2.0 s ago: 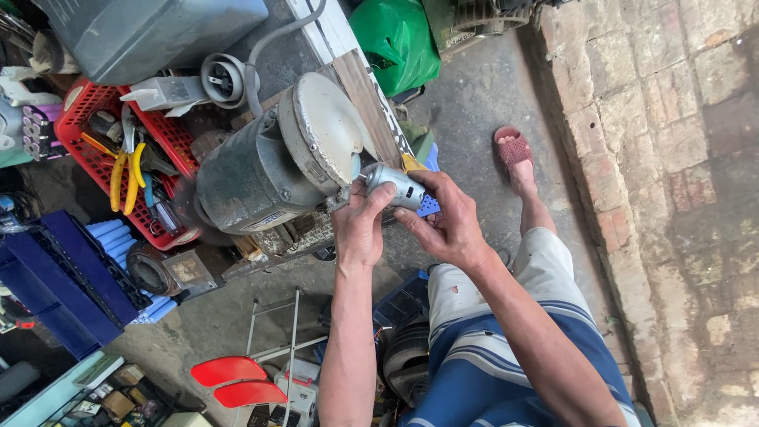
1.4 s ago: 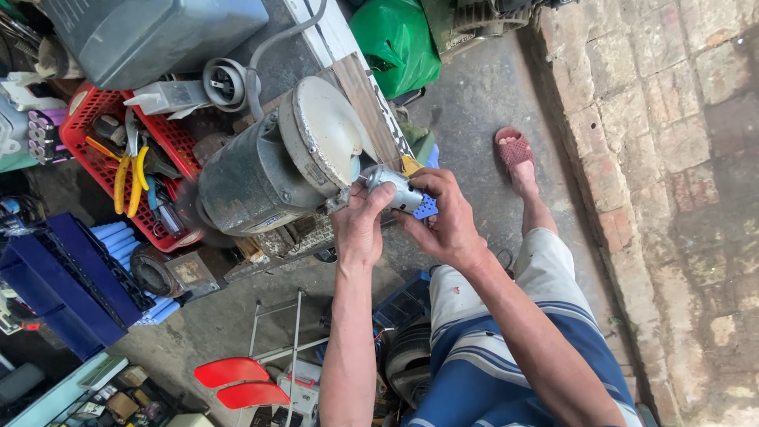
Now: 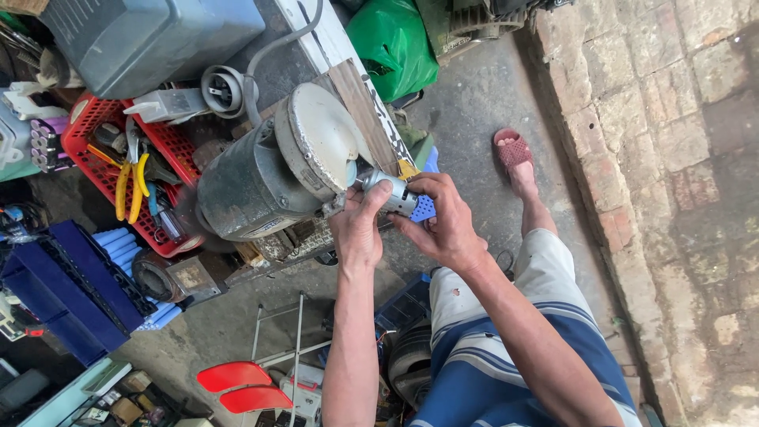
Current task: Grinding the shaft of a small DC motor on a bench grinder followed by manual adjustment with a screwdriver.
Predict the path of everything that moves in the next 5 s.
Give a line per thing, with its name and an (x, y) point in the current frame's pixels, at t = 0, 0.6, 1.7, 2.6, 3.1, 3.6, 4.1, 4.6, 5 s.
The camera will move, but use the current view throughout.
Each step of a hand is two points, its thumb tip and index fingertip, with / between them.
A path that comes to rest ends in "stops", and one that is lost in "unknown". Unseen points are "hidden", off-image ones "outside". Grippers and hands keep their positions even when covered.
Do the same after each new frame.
small silver DC motor: (390, 193) (390, 192) (389, 211) (366, 207) (364, 212) (386, 205) (393, 197) stops
left hand: (392, 186)/(375, 180) (397, 183)/(377, 175) (401, 210)/(383, 197) (383, 194)/(364, 188) (384, 220)/(361, 200) (391, 209)/(382, 187) (384, 198)/(377, 175) stops
right hand: (392, 217)/(414, 184) (394, 216)/(414, 180) (406, 206)/(384, 205) (368, 232)/(366, 220) (370, 244)/(370, 209) (390, 230)/(400, 190) (400, 222)/(418, 187) (399, 217)/(417, 186) (396, 216)/(416, 183)

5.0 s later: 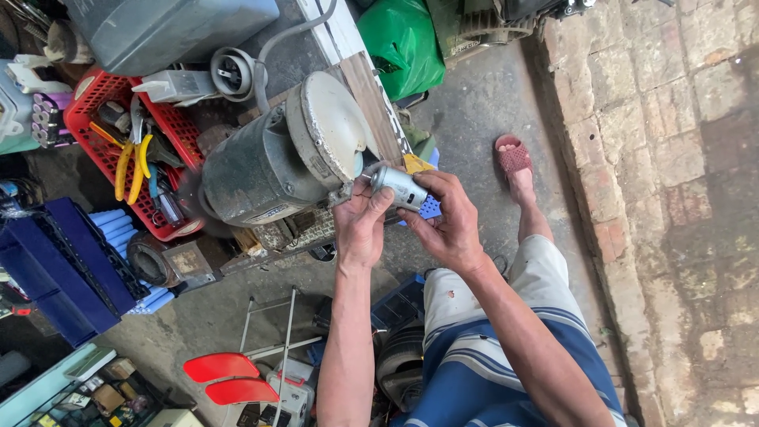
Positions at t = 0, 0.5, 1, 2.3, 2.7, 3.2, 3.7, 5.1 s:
small silver DC motor: (398, 189) (396, 188) (396, 186) (396, 187) (397, 187) (397, 189) (397, 188) (408, 220)
left hand: (391, 192)/(384, 165) (386, 190)/(381, 164) (390, 185)/(384, 164) (396, 187)/(383, 172) (398, 178)/(385, 165) (397, 180)/(381, 166) (400, 182)/(383, 167) (439, 224)/(400, 209)
right hand: (400, 211)/(422, 179) (399, 210)/(417, 179) (400, 208)/(418, 174) (400, 210)/(420, 178) (401, 211)/(420, 178) (403, 214)/(419, 179) (401, 210)/(424, 180) (433, 223)/(414, 198)

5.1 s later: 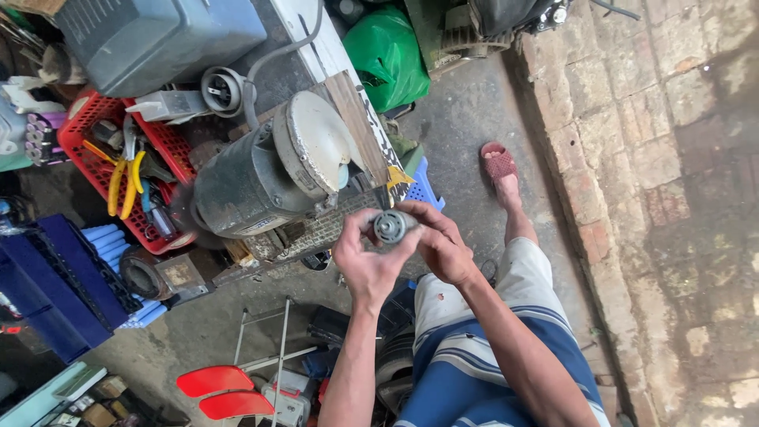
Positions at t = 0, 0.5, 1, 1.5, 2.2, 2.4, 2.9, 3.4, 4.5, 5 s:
small silver DC motor: (393, 227) (409, 251) (405, 254) (471, 272) (347, 369) (290, 424) outside outside outside (88, 359)
left hand: (421, 230)/(384, 216) (436, 248)/(398, 249) (432, 255)/(394, 253) (320, 210)/(323, 219) (299, 402)/(328, 405) outside/(276, 409) outside outside (48, 420)/(48, 421) (87, 357)/(88, 359)
right hand: (417, 228)/(398, 205) (429, 264)/(397, 239) (420, 271)/(424, 281) (470, 295)/(471, 291) (352, 391)/(351, 379) outside/(302, 417) outside outside/(165, 426) (101, 324)/(102, 326) (155, 268)/(166, 264)

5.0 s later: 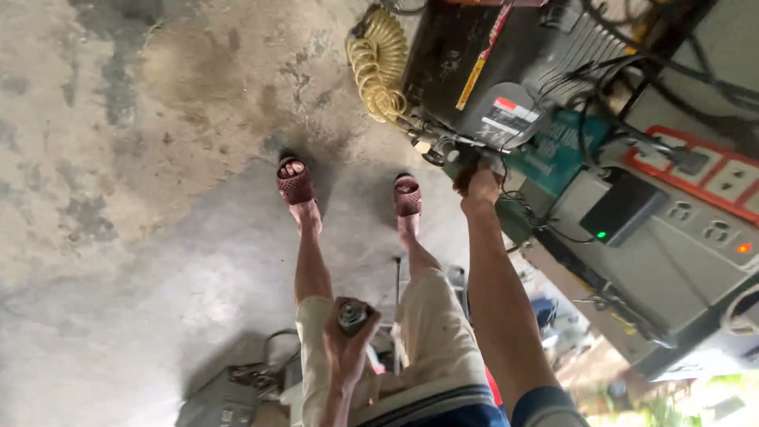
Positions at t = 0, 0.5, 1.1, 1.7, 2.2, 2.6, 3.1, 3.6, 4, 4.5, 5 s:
small silver DC motor: (352, 316) (245, 272) (229, 256) (262, 283) (390, 372) outside outside (459, 392) (454, 402) stops
air blow gun with coiled hose: (453, 155) (450, 157) (436, 147) (365, 284) outside outside outside (429, 407) (435, 401) (424, 406) (437, 410)
left hand: (377, 316)/(364, 316) (280, 272)/(265, 266) (263, 254)/(249, 254) (294, 288)/(279, 283) (393, 375)/(387, 371) outside outside (446, 395)/(455, 380) (445, 408)/(451, 386) (443, 394)/(445, 375) (585, 346)/(581, 345)
right hand: (480, 178)/(474, 175) (475, 148)/(462, 165) (452, 145)/(443, 153) (362, 313)/(373, 313) outside unknown

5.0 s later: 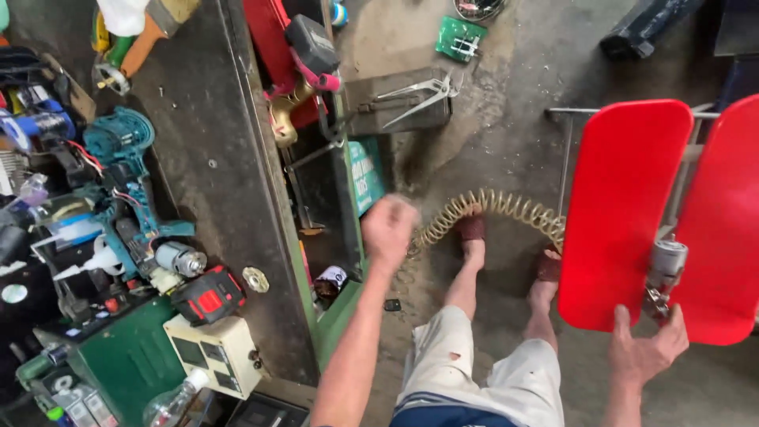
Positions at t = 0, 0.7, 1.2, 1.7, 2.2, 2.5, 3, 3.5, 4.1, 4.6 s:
pink cordless drill with step bit: (299, 85) (299, 85) (338, 146) (328, 133) (351, 187) (356, 216) (450, 377) outside outside outside
flat red plastic case: (268, 38) (268, 38) (268, 38) (306, 44) hidden hidden hidden hidden hidden hidden
left hand: (408, 209)/(410, 211) (300, 104)/(314, 107) (324, 136)/(336, 122) (302, 126)/(316, 129) (332, 169)/(339, 179) (364, 211)/(361, 219) (462, 406)/(455, 407) outside outside outside
right hand: (624, 306)/(678, 307) (349, 63)/(377, 58) (316, 166)/(328, 115) (297, 132)/(301, 76) (271, 20)/outside (378, 202)/(383, 179) (479, 397)/(503, 379) outside outside outside

